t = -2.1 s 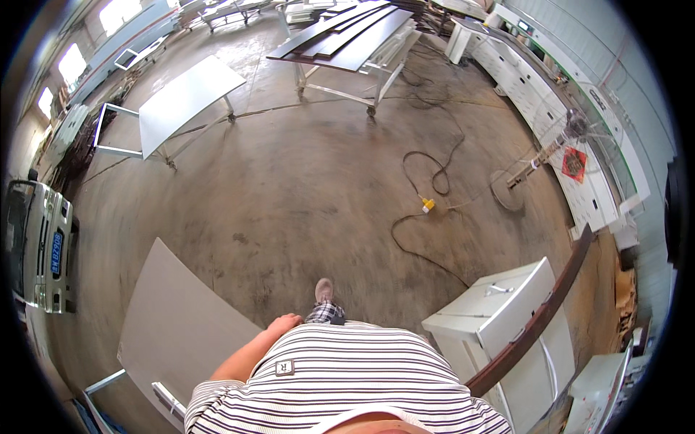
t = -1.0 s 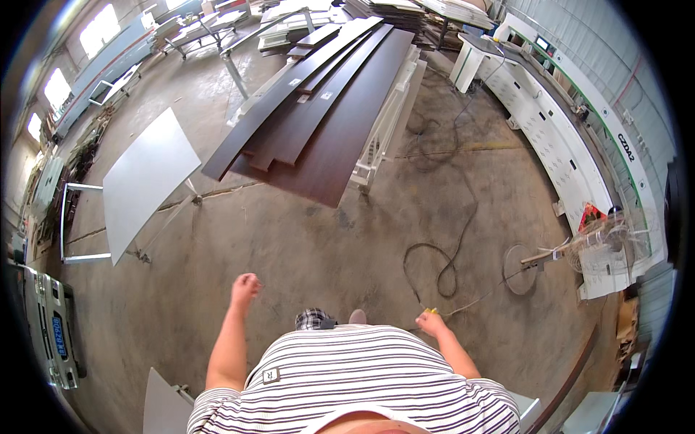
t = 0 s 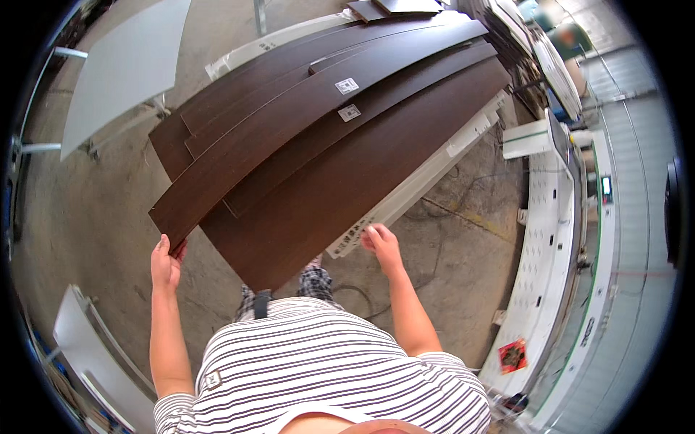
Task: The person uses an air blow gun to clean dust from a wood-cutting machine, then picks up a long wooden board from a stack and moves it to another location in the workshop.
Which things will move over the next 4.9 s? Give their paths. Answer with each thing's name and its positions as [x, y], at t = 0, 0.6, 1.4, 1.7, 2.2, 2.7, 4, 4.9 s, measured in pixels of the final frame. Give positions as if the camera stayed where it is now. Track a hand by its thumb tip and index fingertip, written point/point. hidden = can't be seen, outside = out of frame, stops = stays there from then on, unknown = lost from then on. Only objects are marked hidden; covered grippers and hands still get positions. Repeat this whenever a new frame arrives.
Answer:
long dark brown board: [320, 98] [336, 107] [341, 104] [346, 101] [374, 156] [381, 182] [390, 172] [484, 115]
shorter dark brown board: [364, 48] [364, 48] [364, 48] [364, 48] [364, 48] [364, 48] [364, 48] [410, 51]
long narrow dark brown plank: [353, 113] [353, 113] [353, 113] [353, 113] [353, 113] [353, 113] [372, 111] [366, 111]
left hand: [164, 234]/[174, 231] [180, 265]/[188, 265] [181, 264]/[188, 266] [180, 260]/[187, 258] [200, 315]/[211, 315] [179, 321]/[189, 321] [260, 206]/[231, 196] [319, 100]/[302, 64]
right hand: [370, 230]/[365, 232] [354, 183]/[351, 183] [346, 189]/[349, 184] [346, 166]/[345, 170] [370, 155]/[369, 150] [371, 198]/[364, 202] [365, 191]/[369, 201] [423, 193]/[420, 199]

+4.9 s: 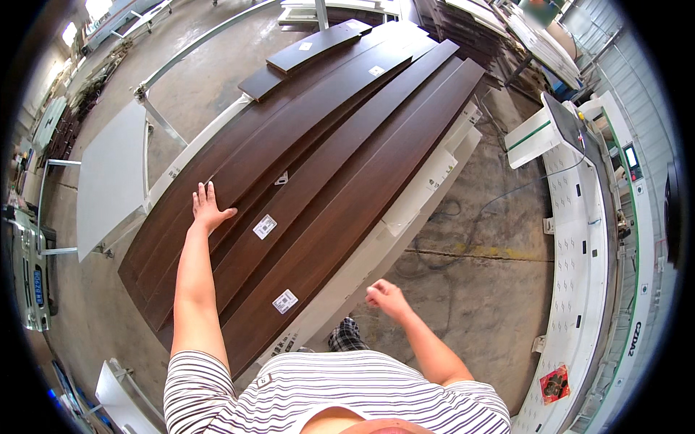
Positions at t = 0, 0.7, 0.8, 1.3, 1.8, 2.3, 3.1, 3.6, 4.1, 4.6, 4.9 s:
shorter dark brown board: [299, 125] [300, 217] [291, 240] [289, 263] [286, 266] [286, 265] [288, 266] [286, 268] [304, 257] [298, 265] [286, 267]
left hand: [233, 214]/[208, 180] [226, 371]/[196, 333] [217, 387]/[189, 349] [209, 402]/[187, 364] [208, 400]/[187, 360] [207, 398]/[185, 358] [209, 391]/[204, 366] [210, 392]/[204, 367] [225, 388]/[215, 365] [252, 357]/[230, 334] [252, 349]/[246, 331]
right hand: [369, 288]/[368, 293] [329, 201]/[322, 207] [316, 224]/[310, 228] [305, 277]/[299, 277] [305, 277]/[300, 278] [304, 275]/[299, 275] [307, 271]/[305, 273] [307, 273]/[305, 272] [324, 264]/[319, 262] [354, 283]/[353, 287] [358, 330]/[356, 331]

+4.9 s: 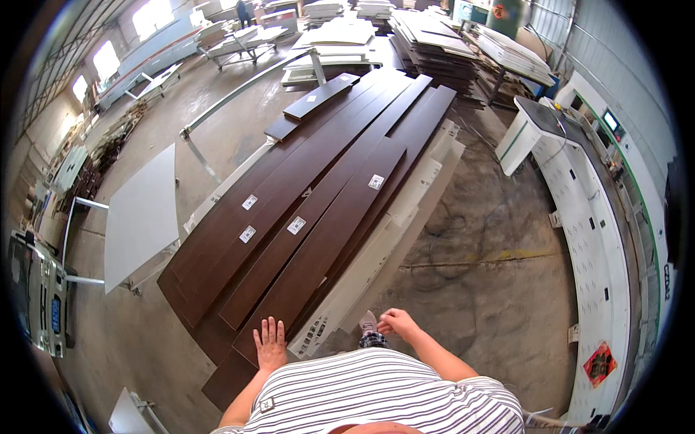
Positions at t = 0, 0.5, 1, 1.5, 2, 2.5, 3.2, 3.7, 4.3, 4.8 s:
shorter dark brown board: [317, 252] [341, 209] stops
air blow gun with red trigger: hidden hidden [563, 125] [563, 125] [563, 125] [563, 125] [563, 126] [569, 131] [588, 146] [594, 155]
left hand: [286, 345]/[281, 322] [276, 312]/[271, 301] [403, 306]/[405, 288] [444, 289]/[445, 279] [522, 228]/[521, 226] [558, 192]/[555, 193] [562, 144]/[558, 138] [563, 139]/[563, 144] [578, 155]/[580, 162] [584, 165]/[585, 172]
right hand: [384, 317]/[382, 320] [420, 331]/[416, 333] [495, 340]/[492, 341] [506, 308]/[504, 310] [536, 319]/[534, 322] [572, 257]/[571, 258] [576, 232]/[575, 235] [585, 223]/[584, 225] [579, 148]/[576, 149] [583, 160]/[584, 163]

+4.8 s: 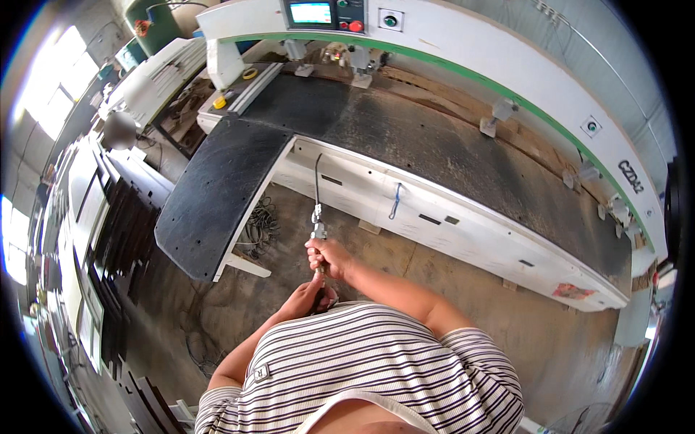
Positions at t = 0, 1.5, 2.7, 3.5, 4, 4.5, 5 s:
air blow gun with red trigger: [318, 230] [485, 260] [372, 253] [325, 289] [254, 283] [324, 301] [310, 296]
left hand: [317, 273]/[330, 297] [340, 265]/[330, 275] [308, 325]/[316, 335] [330, 281]/[348, 281] [264, 277]/[283, 284] [329, 293]/[335, 307] [315, 291]/[324, 306]
right hand: [307, 243]/[315, 246] [463, 257]/[465, 262] [356, 250]/[363, 256] [341, 270]/[335, 270] [389, 285]/[391, 287] [392, 287]/[393, 289] [403, 301]/[406, 303]

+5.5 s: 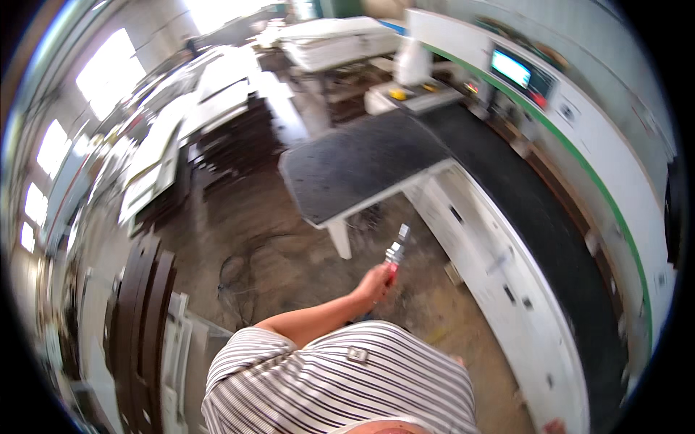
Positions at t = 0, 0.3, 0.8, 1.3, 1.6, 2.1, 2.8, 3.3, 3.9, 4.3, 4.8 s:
air blow gun with red trigger: [394, 254] [385, 251] [361, 250] [409, 275] [411, 280] [411, 285] [396, 257] [383, 249] [396, 257] [398, 259] [407, 274]
left hand: [388, 263]/[393, 278] [379, 258]/[385, 272] [361, 256]/[369, 269] [399, 278]/[399, 294] [401, 285]/[399, 300] [401, 287]/[399, 304] [388, 262]/[395, 279] [377, 252]/[387, 267] [387, 260]/[390, 278] [389, 264]/[391, 282] [398, 277]/[397, 295]
right hand: [448, 358]/[447, 359] [448, 361]/[446, 362] [448, 374]/[446, 375] [448, 371]/[446, 372] [446, 374]/[444, 375] [445, 371]/[442, 372] [443, 372]/[441, 374] [444, 371]/[442, 373] [441, 373]/[439, 376] stops

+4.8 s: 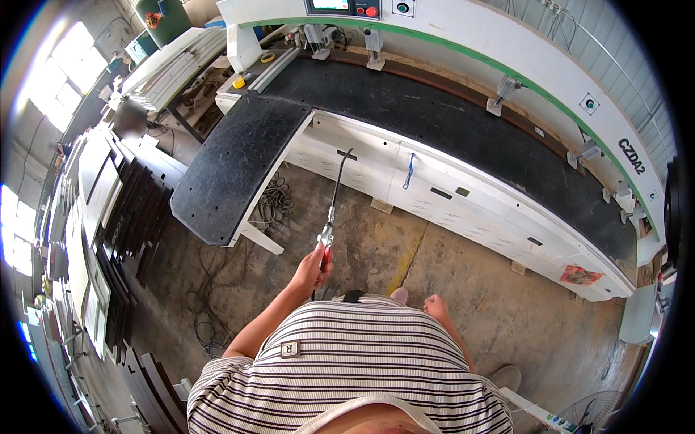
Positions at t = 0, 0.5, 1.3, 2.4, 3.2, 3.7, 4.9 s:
air blow gun with red trigger: [326, 237] [332, 240] [295, 230] [299, 227] [309, 229] [316, 231] [320, 234]
left hand: [319, 244]/[329, 260] [325, 247]/[333, 264] [293, 237]/[306, 250] [297, 235]/[310, 247] [307, 238]/[317, 252] [311, 239]/[321, 255] [316, 242]/[326, 257]

